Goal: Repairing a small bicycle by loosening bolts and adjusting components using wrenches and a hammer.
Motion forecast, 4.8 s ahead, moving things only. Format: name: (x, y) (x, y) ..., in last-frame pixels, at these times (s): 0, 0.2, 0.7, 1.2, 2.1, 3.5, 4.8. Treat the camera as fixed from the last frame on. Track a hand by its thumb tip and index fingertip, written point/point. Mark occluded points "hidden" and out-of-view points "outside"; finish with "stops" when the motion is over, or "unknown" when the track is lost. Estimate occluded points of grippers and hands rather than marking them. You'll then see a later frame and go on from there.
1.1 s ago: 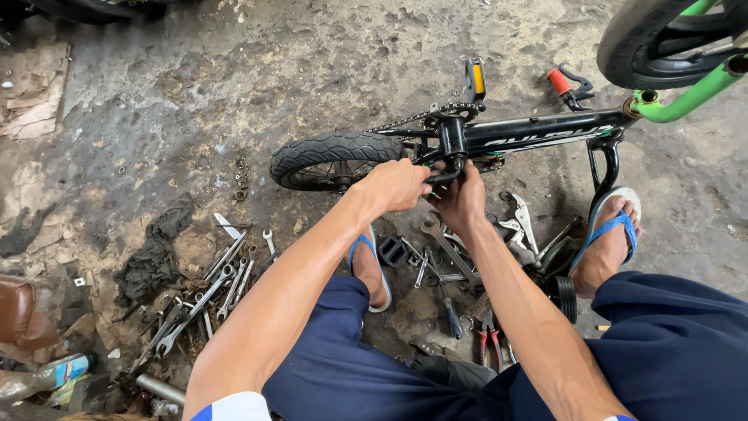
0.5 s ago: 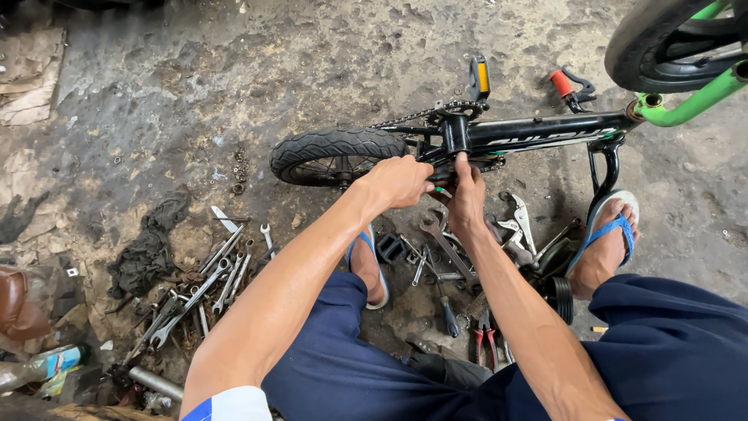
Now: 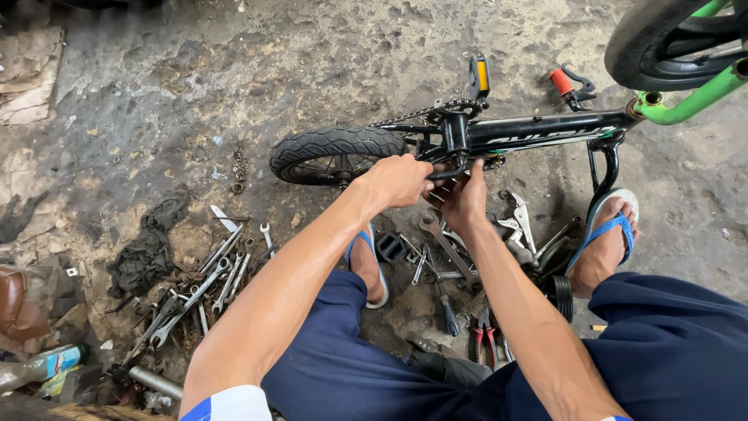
right hand: (479, 157)/(444, 165) (476, 153)/(448, 163) (483, 154)/(443, 162) (478, 154)/(465, 161) (479, 156)/(468, 160) (471, 153)/(460, 160) (475, 153)/(470, 157)

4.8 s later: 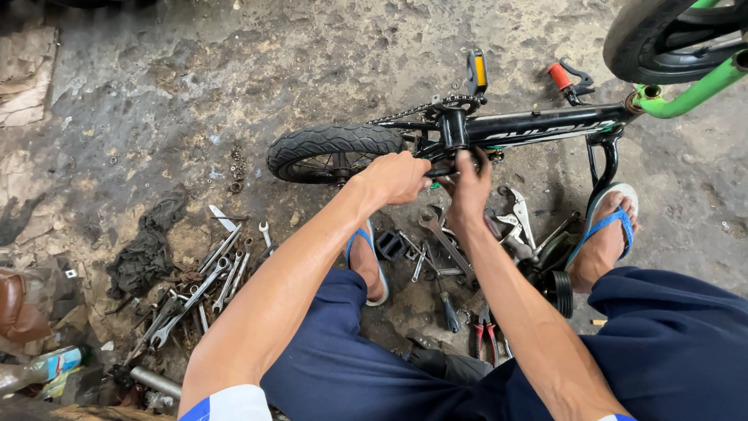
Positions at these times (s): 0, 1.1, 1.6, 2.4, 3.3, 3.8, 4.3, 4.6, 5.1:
right hand: (474, 151)/(469, 155) (482, 155)/(462, 157) (476, 148)/(474, 151) (482, 156)/(464, 157) (476, 154)/(469, 157) (483, 155)/(463, 158) (476, 160)/(460, 162) stops

